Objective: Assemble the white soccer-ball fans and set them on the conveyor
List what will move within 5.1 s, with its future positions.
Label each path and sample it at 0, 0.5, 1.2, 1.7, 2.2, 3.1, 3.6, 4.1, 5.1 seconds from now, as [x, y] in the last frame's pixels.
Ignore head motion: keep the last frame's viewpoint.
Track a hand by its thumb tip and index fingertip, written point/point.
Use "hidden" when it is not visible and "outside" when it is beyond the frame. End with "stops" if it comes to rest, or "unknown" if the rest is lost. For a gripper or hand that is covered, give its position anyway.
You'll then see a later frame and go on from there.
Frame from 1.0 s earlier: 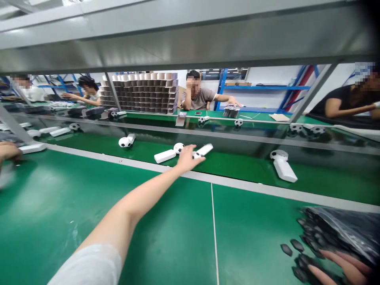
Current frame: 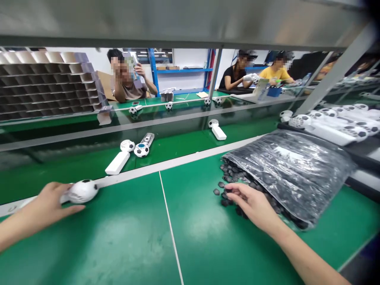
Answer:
white soccer-ball fan: [77, 192] [156, 197] [179, 202] [182, 203] [175, 202] [171, 201] [175, 204] [177, 200] [179, 200]
small black patch: [226, 192] [220, 197] [189, 201] [188, 208] [177, 208] [175, 208] [172, 208] hidden hidden
small black patch: hidden hidden hidden hidden [221, 184] [190, 205] [187, 208] [179, 215] [175, 216]
small black patch: hidden hidden hidden hidden hidden hidden hidden [217, 190] [185, 216]
left hand: [89, 201]/[88, 191] [161, 198]/[151, 199] [190, 209]/[185, 185] [183, 210]/[183, 186] [169, 201]/[185, 187] [191, 214]/[185, 190] [188, 214]/[185, 191] [187, 218]/[188, 196] [189, 224]/[188, 200]
right hand: [229, 193]/[224, 189] [223, 200]/[219, 198] [190, 204]/[190, 203] [204, 188]/[204, 182] [221, 186]/[221, 186] [188, 210]/[191, 203] [190, 201]/[193, 193] [216, 193]/[213, 191] [185, 222]/[191, 217]

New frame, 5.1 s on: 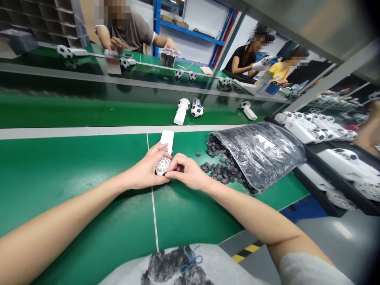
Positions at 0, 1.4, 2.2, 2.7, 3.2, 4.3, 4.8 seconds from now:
small black patch: hidden [192, 155] [162, 166] [162, 166] [161, 168] [167, 165] [163, 166]
left hand: [168, 179]/[172, 161] [158, 173]/[167, 156] [163, 172]/[166, 159] [162, 170]/[166, 159] [162, 173]/[166, 158] [159, 169]/[167, 154] [159, 170]/[166, 154]
right hand: [165, 176]/[171, 174] [194, 157]/[189, 157] [163, 168]/[165, 167] [163, 167]/[166, 167] [164, 168]/[165, 170] [171, 170]/[165, 169] [166, 168]/[165, 169]

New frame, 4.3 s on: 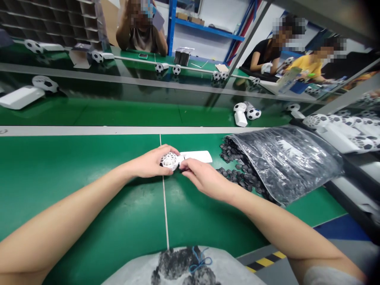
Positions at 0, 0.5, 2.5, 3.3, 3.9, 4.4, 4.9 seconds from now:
white soccer-ball fan: [180, 160] [180, 160] [153, 110] stops
white soccer-ball fan: hidden outside [4, 91] [161, 161] [192, 170] [194, 168] [200, 173]
small black patch: hidden hidden hidden [220, 158] [196, 173] [191, 173] [189, 177]
left hand: [172, 172]/[180, 156] [172, 173]/[180, 156] [37, 114]/[21, 101] [174, 173]/[164, 155] [194, 178]/[189, 154] [194, 179]/[189, 159] [184, 179]/[191, 159]
right hand: [184, 173]/[178, 172] [180, 171]/[178, 173] [222, 163]/[219, 164] [229, 162]/[219, 156] [197, 174]/[198, 175] [191, 175]/[199, 163] [217, 158]/[215, 159]

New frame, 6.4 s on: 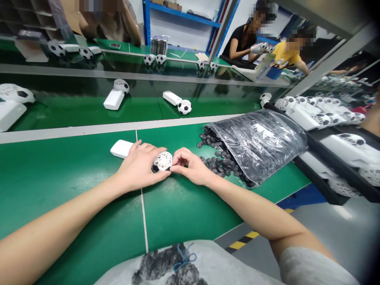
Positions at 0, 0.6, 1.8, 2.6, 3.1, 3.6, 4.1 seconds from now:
white soccer-ball fan: [151, 158] [151, 157] [153, 150] [159, 149] [164, 149] [166, 155] [165, 154]
small black patch: [170, 167] [168, 167] [149, 166] [151, 165] hidden hidden hidden
small black patch: hidden hidden [165, 166] [163, 166] [150, 162] [148, 164] hidden
small black patch: hidden hidden hidden hidden [198, 146] [169, 162] [162, 163]
left hand: [170, 172]/[167, 152] [169, 170]/[167, 154] [157, 170]/[168, 153] [167, 170]/[169, 146] [164, 167]/[168, 152] [156, 169]/[167, 151] [163, 170]/[167, 153]
right hand: [170, 169]/[174, 165] [169, 167]/[166, 153] [167, 168]/[166, 169] [193, 144]/[193, 143] [200, 148]/[199, 150] [173, 164]/[172, 166] [165, 162]/[165, 165]

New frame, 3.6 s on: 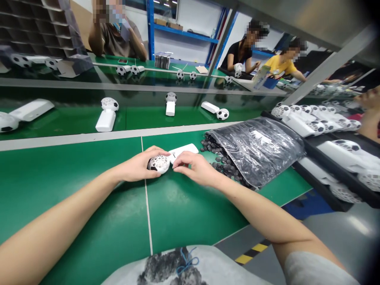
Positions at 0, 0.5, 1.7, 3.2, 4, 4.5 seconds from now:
white soccer-ball fan: [170, 159] [169, 158] [169, 159] [185, 111] stops
white soccer-ball fan: [23, 114] [23, 114] [23, 114] [106, 142] [146, 164] [156, 162]
small black patch: hidden hidden hidden [213, 151] [164, 168] [163, 169]
left hand: [160, 173]/[171, 156] [167, 174]/[170, 158] [167, 171]/[171, 159] [114, 167]/[115, 144] [166, 175]/[167, 149] [165, 172]/[166, 150]
right hand: [176, 168]/[175, 170] [169, 166]/[168, 169] [168, 168]/[170, 170] [214, 153]/[213, 155] [164, 170]/[167, 170] [170, 162]/[168, 152]

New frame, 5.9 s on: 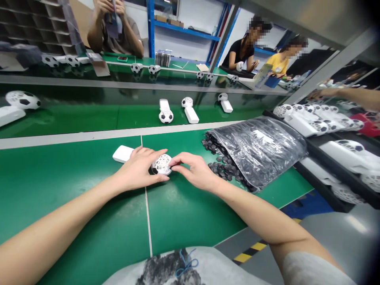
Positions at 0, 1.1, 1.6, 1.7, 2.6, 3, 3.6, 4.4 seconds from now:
white soccer-ball fan: [151, 162] [155, 163] [150, 158] [152, 158] [156, 158] [156, 157] [159, 157] [160, 157]
small black patch: [171, 167] [166, 174] [159, 171] [157, 172] [150, 172] [150, 172] [150, 171] hidden
small black patch: hidden hidden [200, 154] [197, 156] [175, 164] [163, 171] [162, 172] [144, 163]
left hand: [168, 178]/[167, 152] [170, 178]/[169, 158] [169, 177]/[163, 154] [167, 180]/[166, 155] [159, 179]/[168, 158] [165, 180]/[168, 159] [164, 177]/[169, 161] [148, 169]/[158, 151]
right hand: [173, 167]/[169, 168] [174, 160]/[172, 155] [204, 155]/[202, 155] [201, 156]/[200, 157] [178, 163]/[172, 164] [166, 171]/[165, 172] [190, 154]/[190, 152] [166, 166]/[166, 167]

